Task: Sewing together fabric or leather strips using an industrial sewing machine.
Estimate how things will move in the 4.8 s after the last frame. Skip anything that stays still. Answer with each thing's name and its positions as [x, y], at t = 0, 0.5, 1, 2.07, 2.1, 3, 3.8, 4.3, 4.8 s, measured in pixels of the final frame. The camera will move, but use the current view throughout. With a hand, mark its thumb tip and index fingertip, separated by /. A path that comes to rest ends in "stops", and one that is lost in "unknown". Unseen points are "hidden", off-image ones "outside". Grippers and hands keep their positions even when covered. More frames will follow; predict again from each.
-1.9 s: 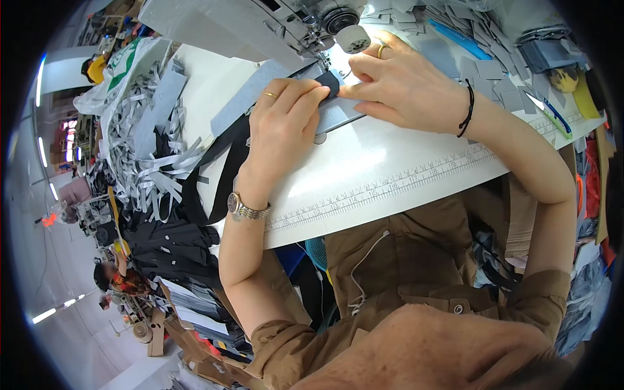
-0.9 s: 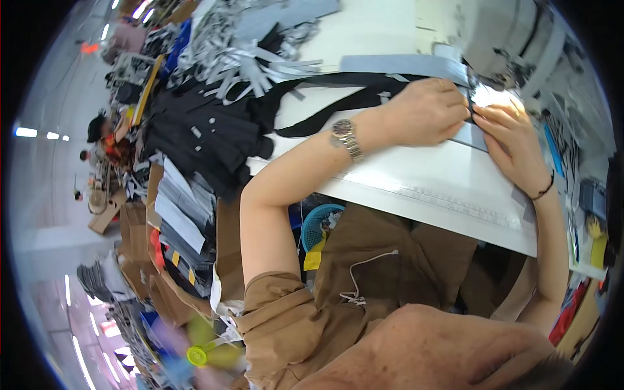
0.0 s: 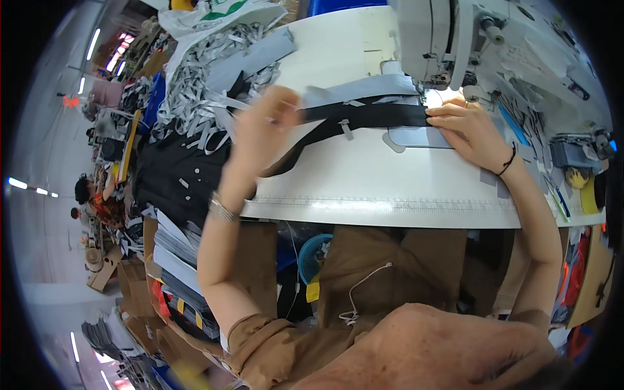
long black fabric band: [293, 154] [256, 145] [258, 146] [250, 147] [253, 144] [263, 139] [265, 140] [248, 149] [289, 148]
thin gray ribbon: [239, 103] [439, 164] [413, 130] [417, 129] [416, 128] [418, 128] [414, 115] [414, 112] [382, 111]
left hand: [300, 118]/[299, 112] [396, 150]/[404, 144] [395, 131]/[394, 128] [410, 129]/[410, 124] [407, 129]/[407, 124] [403, 126]/[406, 125] [396, 121]/[405, 111] [399, 119]/[408, 111] [314, 94]/[309, 88]
right hand: [446, 130]/[434, 121] [432, 128]/[423, 122] [427, 137]/[424, 122] [431, 132]/[427, 121] [431, 132]/[427, 121] [429, 133]/[425, 123] [433, 135]/[426, 124] [437, 133]/[424, 117] [438, 130]/[423, 115]

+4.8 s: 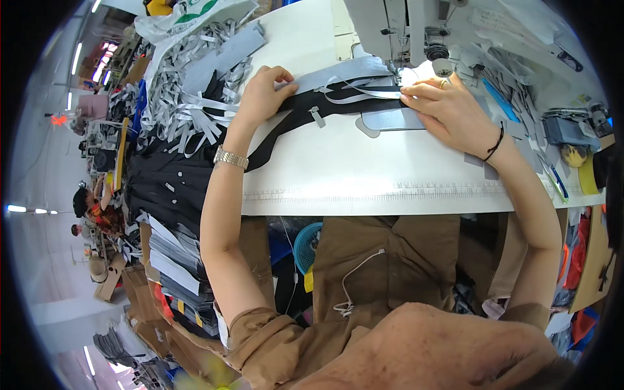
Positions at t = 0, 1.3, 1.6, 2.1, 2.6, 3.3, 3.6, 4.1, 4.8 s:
long black fabric band: [268, 141] [234, 133] [233, 131] [236, 126] [235, 127] [229, 142] [227, 139] [237, 124] [234, 125]
wide gray-blue fabric strip: [331, 74] [366, 66] [366, 64] [363, 62] [353, 53] [389, 159] [418, 137] [416, 123] [396, 108]
thin gray ribbon: [361, 96] [321, 87] [322, 85] [322, 80] [316, 74] [330, 145] [382, 170] [384, 162] [379, 139]
left hand: [292, 84]/[287, 78] [378, 109]/[392, 97] [379, 102]/[389, 94] [377, 99]/[390, 91] [374, 86]/[387, 75] [390, 202]/[395, 173] [385, 135]/[389, 114] [384, 122]/[395, 111] [379, 100]/[391, 94]
right hand: [422, 112]/[405, 97] [418, 117]/[410, 106] [418, 117]/[408, 100] [421, 118]/[407, 103] [422, 115]/[409, 99] [385, 115]/[371, 106] [415, 110]/[405, 116] [420, 114]/[414, 108] [421, 102]/[416, 94]

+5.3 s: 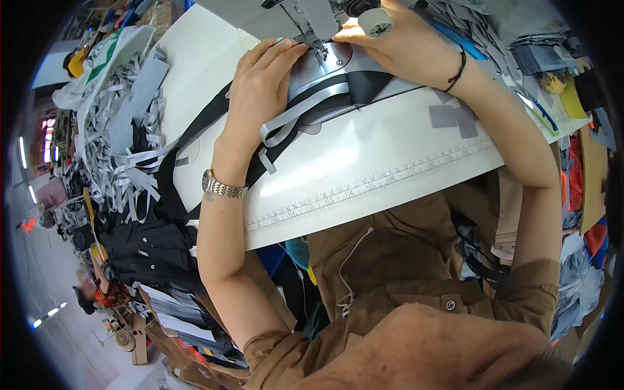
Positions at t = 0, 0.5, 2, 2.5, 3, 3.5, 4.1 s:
long black fabric band: [167, 180] [166, 181] [166, 177] [169, 192] [165, 185] [162, 172] [328, 243]
wide gray-blue fabric strip: [317, 73] [295, 62] [254, 42] [247, 67] [254, 85] [254, 78] [354, 162]
thin gray ribbon: [307, 104] [327, 73] [310, 41] [272, 62] [282, 93] [288, 86] hidden
left hand: [286, 64]/[302, 48] [313, 101]/[319, 86] [309, 68]/[312, 49] [308, 76]/[285, 65] [226, 84]/[225, 71] [213, 82]/[213, 75] [299, 89]/[306, 82]
right hand: [370, 50]/[368, 43] [362, 85]/[354, 74] [356, 51]/[341, 43] [359, 49]/[341, 39] [276, 161]/[257, 154] [292, 151]/[287, 145] [361, 185]/[359, 172]

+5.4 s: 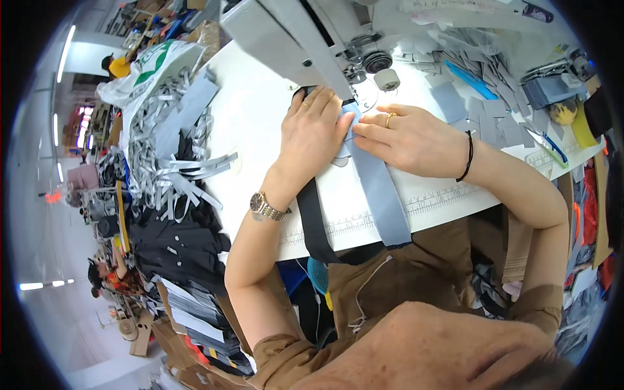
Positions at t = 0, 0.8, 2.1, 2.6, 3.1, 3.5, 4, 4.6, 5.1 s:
long black fabric band: [317, 244] [317, 256] [331, 261] [329, 264] [330, 264] [331, 263] [332, 267] [334, 278] [347, 276]
wide gray-blue fabric strip: [375, 180] [371, 189] [359, 130] [358, 138] [361, 139] [364, 135] [363, 126] [348, 98] [326, 82]
small gray fabric tab: hidden hidden [428, 58] [375, 124] [368, 134] [368, 136] hidden hidden hidden
left hand: [348, 113]/[342, 93] [350, 125]/[353, 110] [350, 108]/[351, 100] [361, 126]/[364, 115] [349, 136]/[360, 124] [353, 142]/[357, 127] [355, 141]/[356, 118] [343, 111]/[342, 90] [348, 110]/[338, 94]
right hand: [384, 147]/[364, 137] [382, 171]/[361, 157] [440, 70]/[439, 65] [401, 116]/[401, 110] [396, 159]/[380, 150] [395, 163]/[380, 151] [391, 171]/[373, 159] [377, 147]/[364, 124] [379, 147]/[361, 125]

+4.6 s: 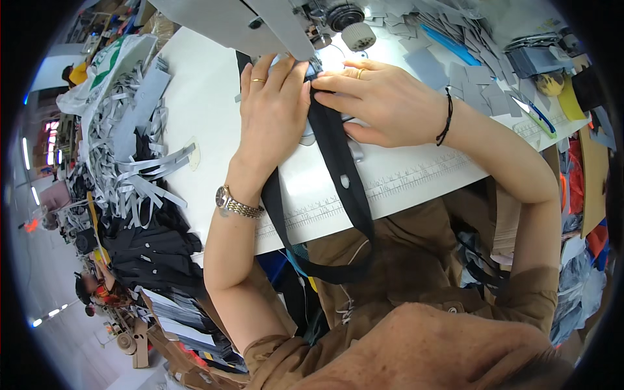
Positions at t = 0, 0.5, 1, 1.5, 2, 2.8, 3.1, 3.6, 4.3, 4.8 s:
long black fabric band: [312, 269] [326, 263] [265, 225] [426, 167] [366, 153] [324, 172] [311, 187] [307, 215] [301, 249] [310, 269]
wide gray-blue fabric strip: [308, 70] [282, 55] [338, 84] [323, 141] [363, 180] [357, 165] [345, 157] [337, 135] [321, 93] hidden
left hand: [304, 86]/[301, 63] [309, 84]/[297, 67] [363, 204]/[356, 182] [248, 150]/[259, 122] [321, 125]/[313, 98] [313, 108]/[310, 69] [264, 105]/[266, 87] [310, 95]/[308, 76] [311, 101]/[312, 89] [297, 71]/[298, 60]
right hand: [345, 121]/[328, 97] [347, 121]/[324, 99] [263, 148]/[242, 147] [460, 253]/[456, 238] [390, 149]/[391, 138] [361, 143]/[360, 132] [360, 139]/[348, 118] [365, 137]/[350, 119] [358, 134]/[348, 117] [357, 132]/[330, 105]

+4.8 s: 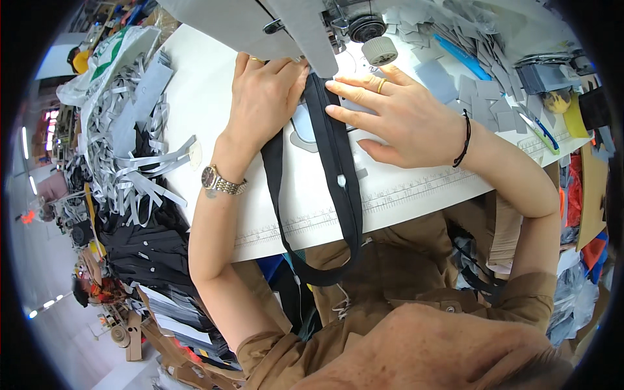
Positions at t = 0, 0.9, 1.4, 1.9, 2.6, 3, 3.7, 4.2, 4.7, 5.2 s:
long black fabric band: [310, 273] [173, 88] hidden hidden hidden hidden hidden hidden hidden hidden
second gray-blue fabric strip: hidden hidden [531, 71] [553, 71] [344, 104] [340, 108] [375, 111] [344, 110] [313, 103] [236, 150]
left hand: [304, 72]/[305, 61] [212, 74]/[207, 67] [276, 112]/[290, 96] [350, 120]/[367, 103] [252, 140]/[253, 139] [299, 134]/[303, 119] [356, 121]/[364, 105] [324, 136]/[325, 132] [297, 105]/[304, 97] [313, 108]/[323, 94]
right hand: [363, 138]/[337, 110] [358, 135]/[348, 128] [536, 69]/[539, 65] [551, 77]/[550, 74] [438, 101]/[441, 90] [433, 97]/[428, 84] [424, 107]/[415, 88] [379, 135]/[380, 126] [334, 123]/[333, 108] [357, 124]/[336, 105]

